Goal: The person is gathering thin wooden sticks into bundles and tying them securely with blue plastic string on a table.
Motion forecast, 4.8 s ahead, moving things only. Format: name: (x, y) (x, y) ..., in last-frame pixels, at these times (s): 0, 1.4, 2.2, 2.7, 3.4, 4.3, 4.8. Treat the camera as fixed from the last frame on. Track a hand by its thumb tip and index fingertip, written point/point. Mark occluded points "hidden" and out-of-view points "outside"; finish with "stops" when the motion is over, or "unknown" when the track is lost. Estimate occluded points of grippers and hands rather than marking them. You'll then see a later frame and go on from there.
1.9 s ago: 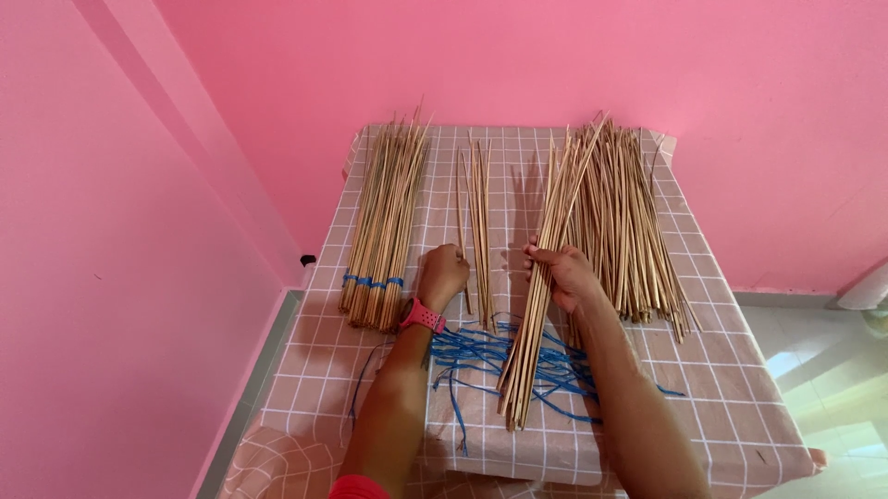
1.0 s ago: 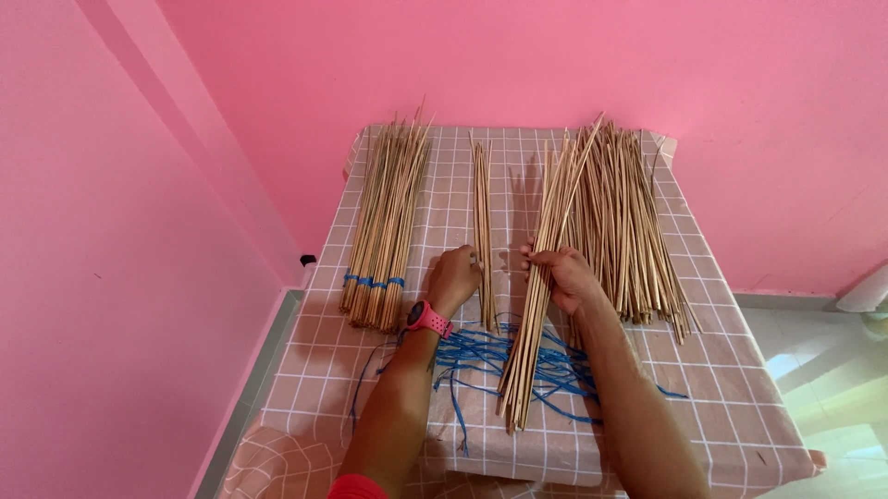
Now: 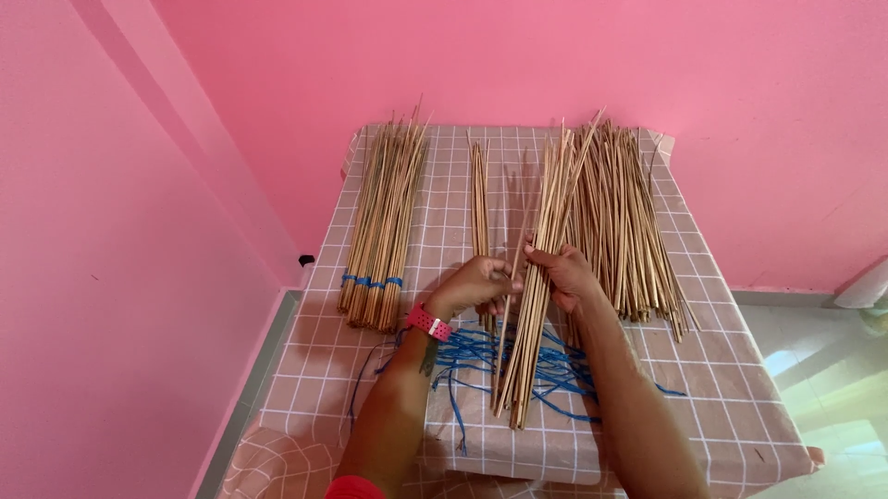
thin wooden stick: (512, 283) (451, 244) (472, 252) hidden hidden hidden hidden
thin wooden stick: hidden hidden hidden hidden (520, 274) (486, 258) (458, 243)
left hand: (520, 284)/(520, 284) (461, 255)/(460, 250) (471, 268)/(470, 268) (495, 277)/(477, 263) (525, 278)/(520, 273) (491, 260)/(489, 249) (462, 255)/(460, 251)

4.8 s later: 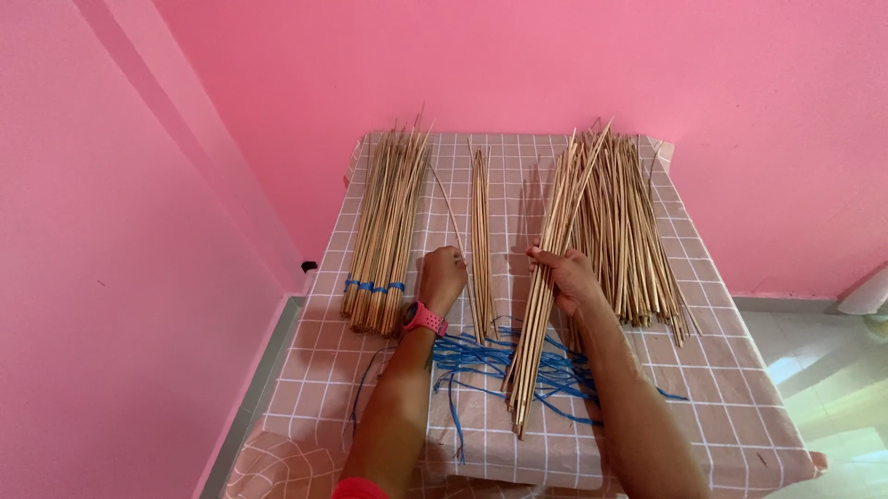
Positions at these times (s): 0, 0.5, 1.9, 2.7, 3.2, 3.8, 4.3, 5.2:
thin wooden stick: hidden hidden (523, 282) (455, 250) (467, 249) hidden hidden hidden
thin wooden stick: hidden hidden hidden hidden hidden hidden (528, 277) (480, 240)
left hand: (464, 261)/(461, 256) (466, 269)/(476, 247) (526, 297)/(524, 276) (462, 264)/(458, 265) (479, 267)/(475, 255) (523, 271)/(520, 263) (528, 290)/(524, 290) (483, 252)/(480, 240)

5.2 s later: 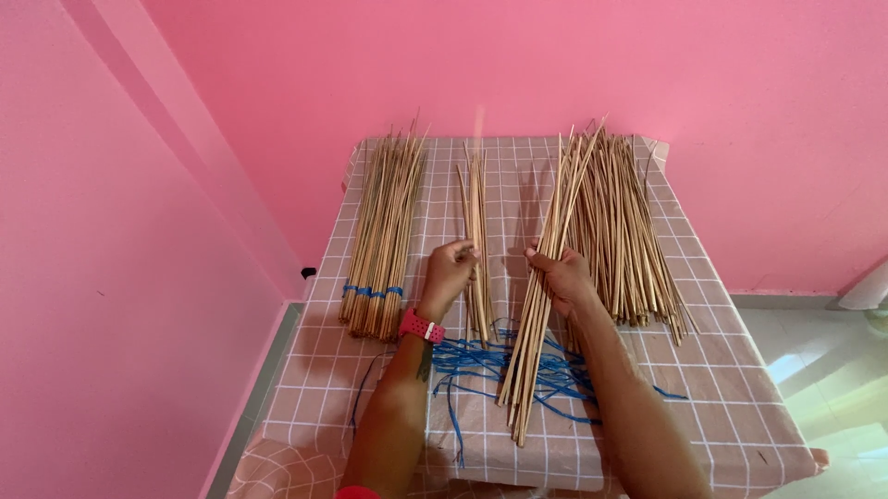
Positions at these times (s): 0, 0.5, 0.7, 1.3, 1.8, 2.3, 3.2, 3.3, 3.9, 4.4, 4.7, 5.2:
thin wooden stick: (477, 243) (454, 253) (454, 252) (467, 251) hidden hidden hidden hidden hidden hidden hidden hidden
thin wooden stick: hidden hidden hidden hidden (524, 277) (526, 276) (441, 243) (443, 247) (453, 249) hidden hidden hidden
left hand: (480, 254)/(477, 242) (460, 263)/(454, 258) (458, 267)/(457, 249) (481, 263)/(485, 249) (524, 290)/(520, 291) (528, 297)/(525, 282) (447, 257)/(443, 246) (447, 263)/(444, 260) (470, 261)/(456, 244) (487, 273)/(478, 250) (506, 264)/(500, 250) (532, 299)/(526, 282)

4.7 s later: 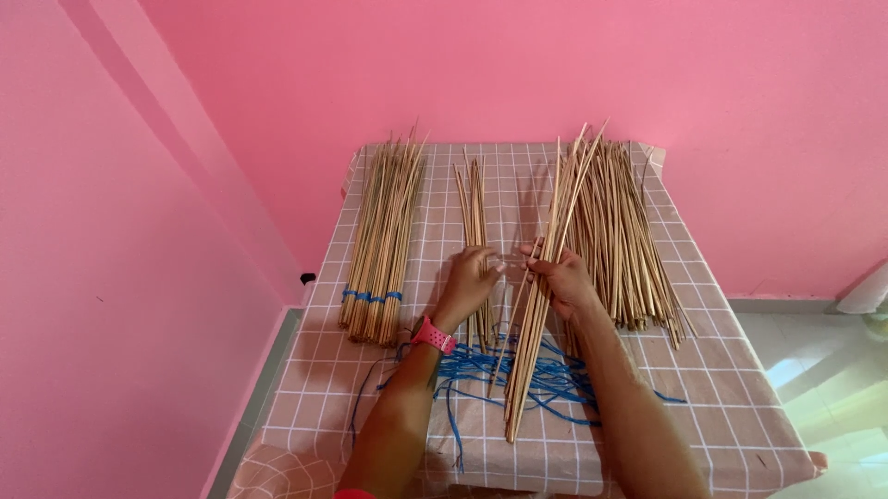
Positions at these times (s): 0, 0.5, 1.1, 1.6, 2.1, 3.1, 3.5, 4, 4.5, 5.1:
thin wooden stick: hidden (530, 280) (519, 273) (442, 258) (442, 260) hidden hidden hidden hidden hidden
thin wooden stick: hidden hidden hidden hidden hidden hidden hidden (524, 276) (523, 265) (475, 238)
left hand: (504, 269)/(498, 254) (530, 303)/(525, 286) (519, 292)/(519, 274) (454, 266)/(450, 249) (450, 273)/(441, 277) (498, 282)/(479, 270) (508, 268)/(505, 263) (525, 294)/(520, 278) (523, 295)/(521, 270) (485, 269)/(474, 242)
right hand: (532, 259)/(531, 244) (532, 253)/(528, 241) (536, 251)/(535, 237) (538, 252)/(537, 240) (536, 261)/(536, 245) (534, 269)/(541, 254) (529, 263)/(549, 243) (525, 257)/(525, 248) stops

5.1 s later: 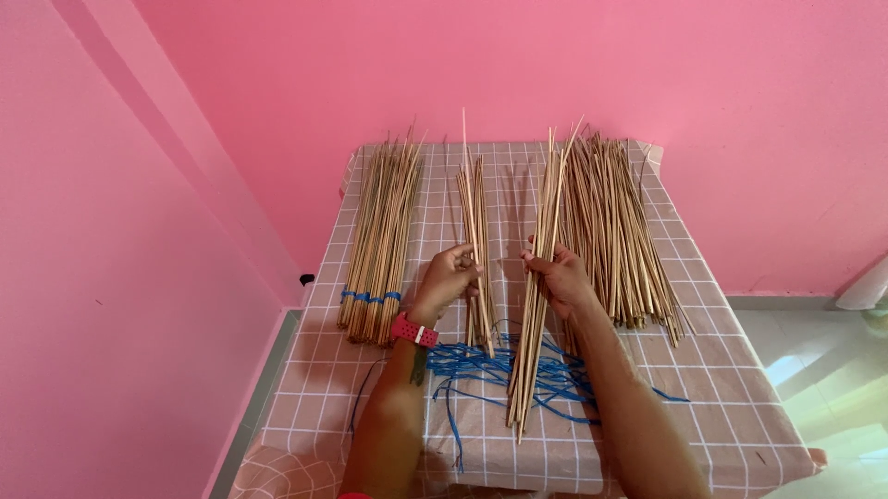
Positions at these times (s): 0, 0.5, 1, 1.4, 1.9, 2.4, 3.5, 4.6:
thin wooden stick: (473, 238) (461, 246) (462, 257) (467, 255) hidden hidden hidden hidden
thin wooden stick: hidden hidden hidden hidden (523, 301) (517, 287) (466, 258) hidden
left hand: (483, 269)/(472, 242) (468, 263)/(462, 250) (464, 269)/(458, 260) (476, 268)/(471, 251) (526, 303)/(515, 301) (521, 296)/(518, 289) (467, 269)/(458, 257) (518, 311)/(512, 313)

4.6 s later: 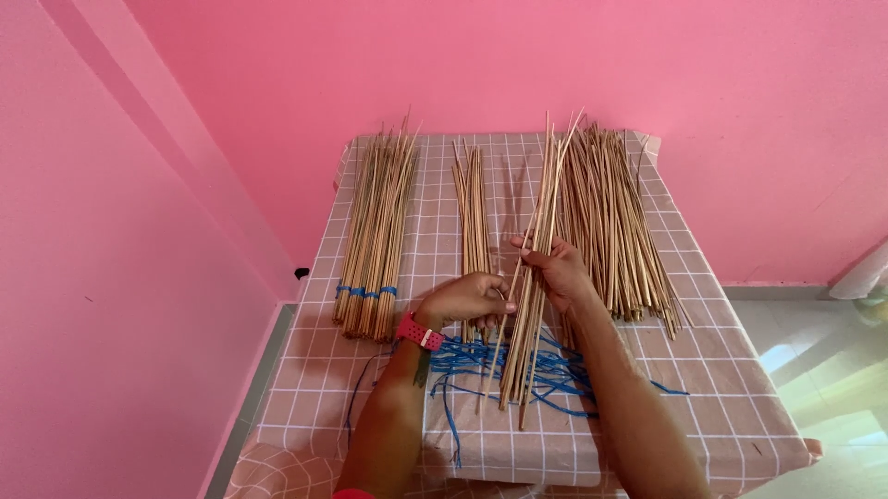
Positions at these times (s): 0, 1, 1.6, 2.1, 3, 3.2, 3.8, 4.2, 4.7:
thin wooden stick: (513, 288) (456, 234) (464, 245) hidden hidden hidden hidden hidden hidden
thin wooden stick: hidden hidden hidden (528, 260) (484, 234) (470, 237) (460, 251) (464, 249) hidden
left hand: (515, 304)/(509, 306) (464, 254)/(457, 242) (472, 256)/(462, 238) (521, 288)/(520, 287) (482, 253)/(486, 240) (472, 254)/(471, 240) (457, 265)/(454, 255) (468, 257)/(465, 245) (489, 258)/(489, 252)

